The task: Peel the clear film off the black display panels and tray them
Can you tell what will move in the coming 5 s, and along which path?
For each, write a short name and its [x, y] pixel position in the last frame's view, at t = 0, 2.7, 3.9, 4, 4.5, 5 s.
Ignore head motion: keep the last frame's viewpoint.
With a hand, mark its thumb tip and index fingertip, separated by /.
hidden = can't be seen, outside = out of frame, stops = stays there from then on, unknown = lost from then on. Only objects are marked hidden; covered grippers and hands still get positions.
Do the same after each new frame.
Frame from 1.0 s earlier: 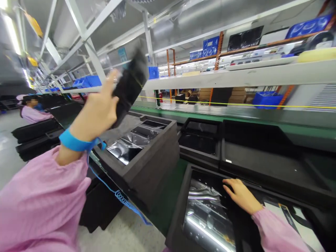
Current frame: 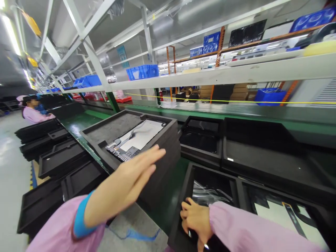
black display panel with clear film: [210, 203] [292, 172] [325, 178] hidden hidden [280, 229]
left hand: [151, 169]/[164, 152] [240, 229]/[225, 194] [210, 207]/[198, 173] [212, 202]/[201, 170] [203, 169]/[207, 155] [208, 169]/[211, 159]

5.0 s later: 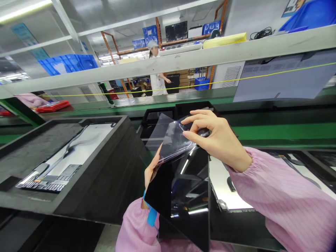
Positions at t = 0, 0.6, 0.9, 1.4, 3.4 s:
black display panel with clear film: [181, 181] [182, 178] [183, 177] [184, 178] [201, 179]
left hand: [161, 153]/[163, 143] [166, 151]/[169, 146] [172, 155]/[169, 144] [165, 151]/[170, 144] [157, 153]/[157, 142]
right hand: [186, 132]/[195, 141] [187, 133]/[197, 142] [188, 136]/[197, 147] [190, 132]/[200, 141] [191, 137]/[202, 145]

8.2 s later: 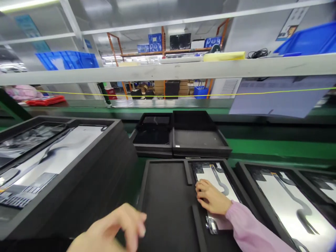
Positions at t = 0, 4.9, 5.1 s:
black display panel with clear film: [218, 195] [183, 200] [180, 200]
right hand: [199, 199]/[199, 203] [216, 201]/[203, 193] [211, 204]/[181, 194]

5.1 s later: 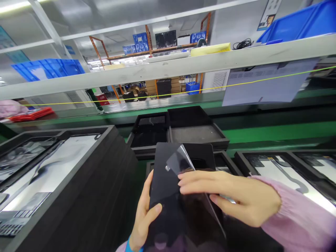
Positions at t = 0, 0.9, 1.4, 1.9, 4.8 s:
black display panel with clear film: [185, 200] [176, 208] [174, 204] [190, 205] [184, 184]
right hand: [216, 199]/[184, 194] outside [184, 157]/[194, 169] [193, 150]/[202, 162] unknown

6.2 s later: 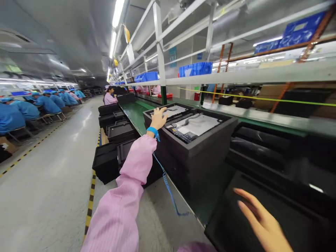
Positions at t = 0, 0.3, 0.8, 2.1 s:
left hand: [169, 114]/[167, 109] [163, 121]/[160, 117] [160, 125]/[161, 117] [160, 124]/[161, 118]
right hand: [241, 199]/[236, 190] [192, 199]/[198, 183] [186, 209]/[191, 190] [194, 203]/[188, 194]

